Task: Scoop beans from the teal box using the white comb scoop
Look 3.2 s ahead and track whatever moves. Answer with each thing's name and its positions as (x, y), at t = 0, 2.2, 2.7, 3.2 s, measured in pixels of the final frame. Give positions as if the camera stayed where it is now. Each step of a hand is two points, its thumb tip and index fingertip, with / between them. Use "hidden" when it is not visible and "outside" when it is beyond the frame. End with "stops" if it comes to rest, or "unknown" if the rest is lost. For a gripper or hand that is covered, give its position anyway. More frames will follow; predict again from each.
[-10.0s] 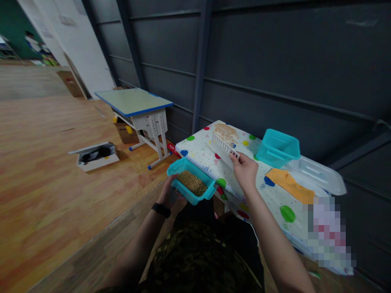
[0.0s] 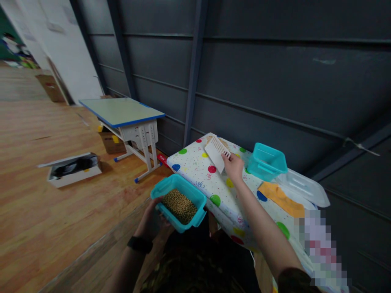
teal box of beans: (179, 202) (192, 216) (193, 217) (188, 220)
white slotted comb scoop: (217, 153) (223, 161) (229, 164) (231, 165)
left hand: (163, 198)/(166, 201) (177, 207)/(176, 208) (179, 208)/(177, 209) (174, 211)/(177, 208)
right hand: (224, 154)/(222, 159) (235, 170)/(231, 165) (235, 171)/(235, 169) (239, 174)/(238, 174)

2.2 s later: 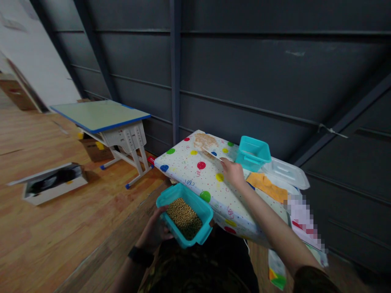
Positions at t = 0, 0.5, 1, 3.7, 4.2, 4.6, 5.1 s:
teal box of beans: (185, 215) (185, 216) (181, 219) (186, 220) (188, 219) (192, 219) (192, 215)
white slotted comb scoop: (212, 157) (217, 159) (219, 160) (203, 167) (209, 171) (216, 175) (219, 184)
left hand: (168, 208)/(168, 209) (170, 209)/(169, 210) (165, 212)/(169, 209) (169, 213)/(172, 212) (171, 212)/(174, 212) (178, 213)/(175, 210) (176, 209)/(176, 208)
right hand: (224, 164)/(220, 160) (223, 165)/(223, 164) (228, 167)/(227, 168) (222, 176)/(214, 169) (228, 181)/(220, 173) (233, 187)/(226, 178) (233, 192)/(228, 186)

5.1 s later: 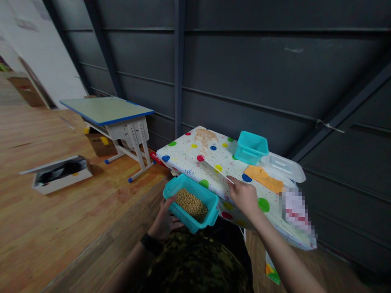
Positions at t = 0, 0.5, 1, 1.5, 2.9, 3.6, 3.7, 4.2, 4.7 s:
white slotted comb scoop: (217, 175) (223, 184) (224, 195) (222, 184) (220, 167) (208, 154) stops
left hand: (176, 196)/(176, 196) (178, 196)/(178, 195) (178, 194)/(176, 193) (175, 194)/(175, 193) (170, 193)/(170, 190) (172, 193)/(170, 192) stops
right hand: (230, 182)/(226, 177) (234, 197)/(230, 195) (233, 211)/(231, 213) (230, 198)/(231, 209) (229, 174)/(231, 186) (220, 159)/(214, 156) (220, 157)/(216, 154) (221, 162)/(216, 159) (221, 161)/(215, 158)

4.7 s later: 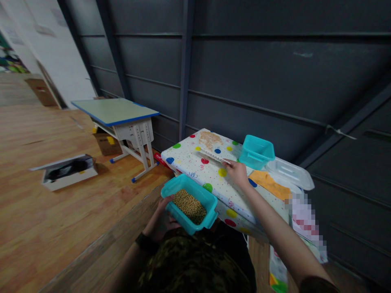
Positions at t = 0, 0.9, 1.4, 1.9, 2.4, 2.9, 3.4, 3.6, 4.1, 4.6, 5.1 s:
teal box of beans: (189, 203) (189, 204) (189, 205) (189, 205) (192, 206) (195, 208) (196, 209) (196, 209) (197, 208) (195, 205) (194, 205)
white slotted comb scoop: (213, 156) (214, 160) (210, 164) (209, 162) (211, 170) (216, 171) (216, 176) (219, 177) (225, 186) (226, 183) (218, 178)
left hand: (173, 197)/(173, 195) (175, 197)/(174, 196) (175, 197)/(174, 197) (175, 198)/(174, 197) (176, 198)/(176, 197) (178, 199)/(181, 199) (180, 199)/(182, 200) (180, 199)/(182, 200) (181, 199)/(181, 199) (180, 198)/(180, 197) (179, 197)/(178, 195)
right hand: (226, 164)/(219, 161) (226, 166)/(220, 164) (223, 167)/(217, 165) (224, 168)/(217, 166) (226, 174)/(218, 171) (230, 177)/(223, 173) (231, 179)/(222, 177) (235, 182)/(226, 179) (243, 195)/(235, 189) (239, 191)/(234, 191) (232, 189)/(226, 188)

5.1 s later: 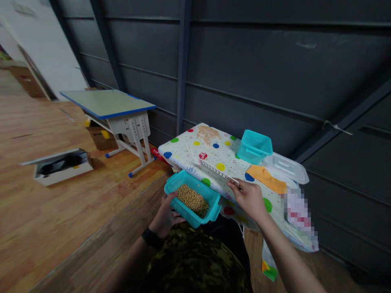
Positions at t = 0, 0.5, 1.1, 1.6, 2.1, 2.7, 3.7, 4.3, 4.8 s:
white slotted comb scoop: (217, 173) (225, 169) (224, 161) (223, 164) (231, 169) (225, 167) (224, 169) (226, 162) (221, 167)
right hand: (231, 183)/(225, 182) (234, 175)/(236, 186) (235, 169)/(230, 168) (237, 171)/(232, 171) (240, 171)/(245, 184) (235, 175)/(237, 188) (238, 177)/(234, 177) (238, 169)/(234, 169) (241, 173)/(233, 170)

